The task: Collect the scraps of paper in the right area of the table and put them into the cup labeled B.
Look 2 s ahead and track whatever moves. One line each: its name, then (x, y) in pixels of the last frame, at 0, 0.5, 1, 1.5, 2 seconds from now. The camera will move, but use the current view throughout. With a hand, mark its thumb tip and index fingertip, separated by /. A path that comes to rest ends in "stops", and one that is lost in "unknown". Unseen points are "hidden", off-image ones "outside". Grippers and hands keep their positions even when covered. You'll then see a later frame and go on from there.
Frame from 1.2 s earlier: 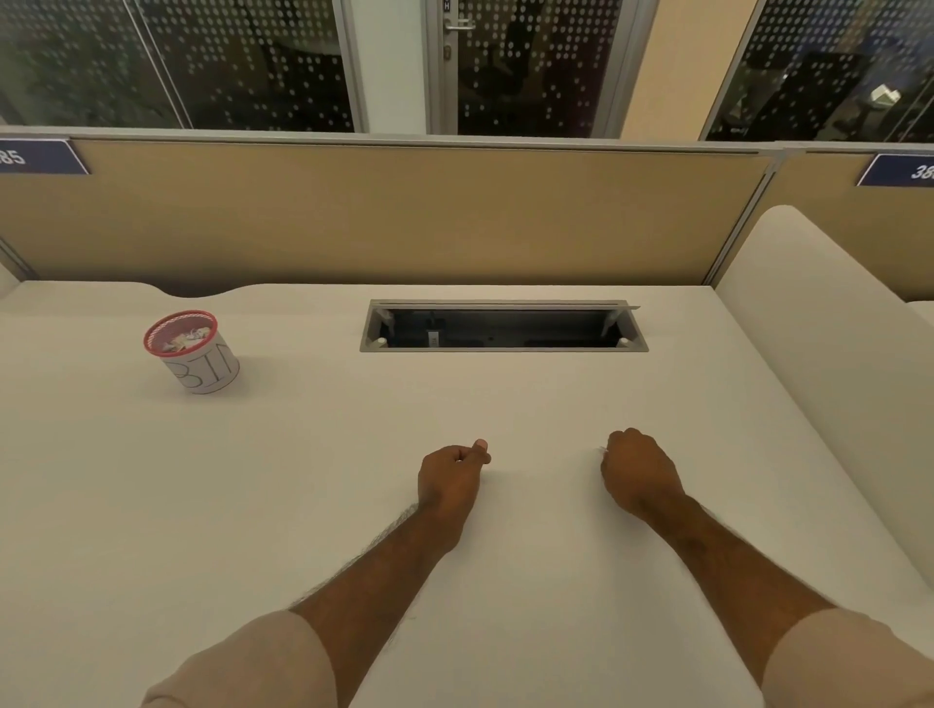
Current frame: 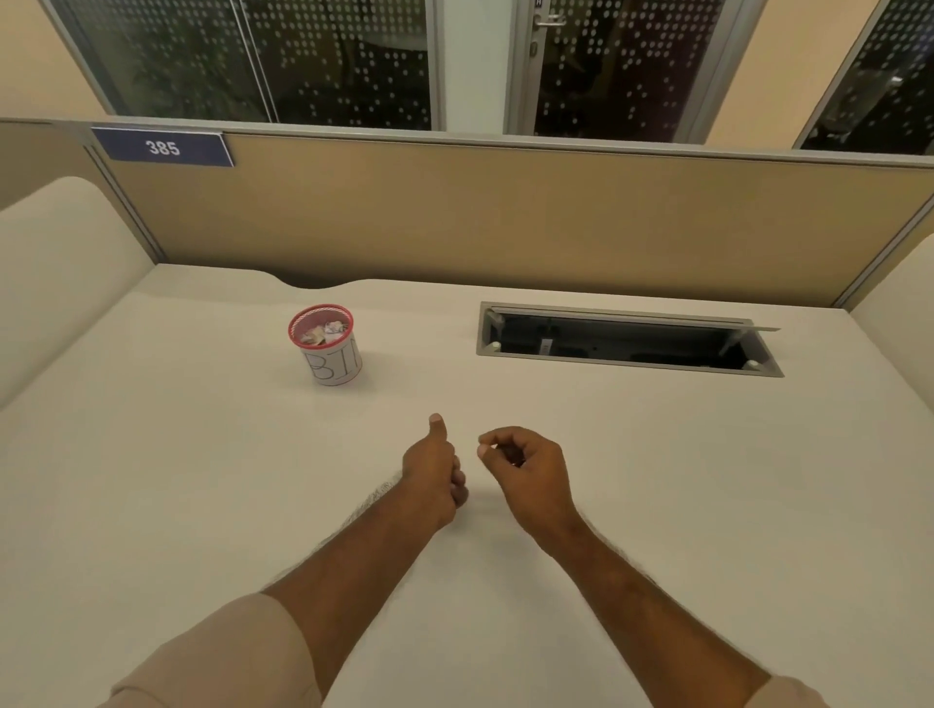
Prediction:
left hand: (435, 416)/(451, 452) (302, 295)/(321, 308) (332, 328)/(333, 312) (323, 327)/(336, 315) (332, 327)/(333, 323)
right hand: (483, 449)/(479, 443) (412, 431)/(444, 402) stops

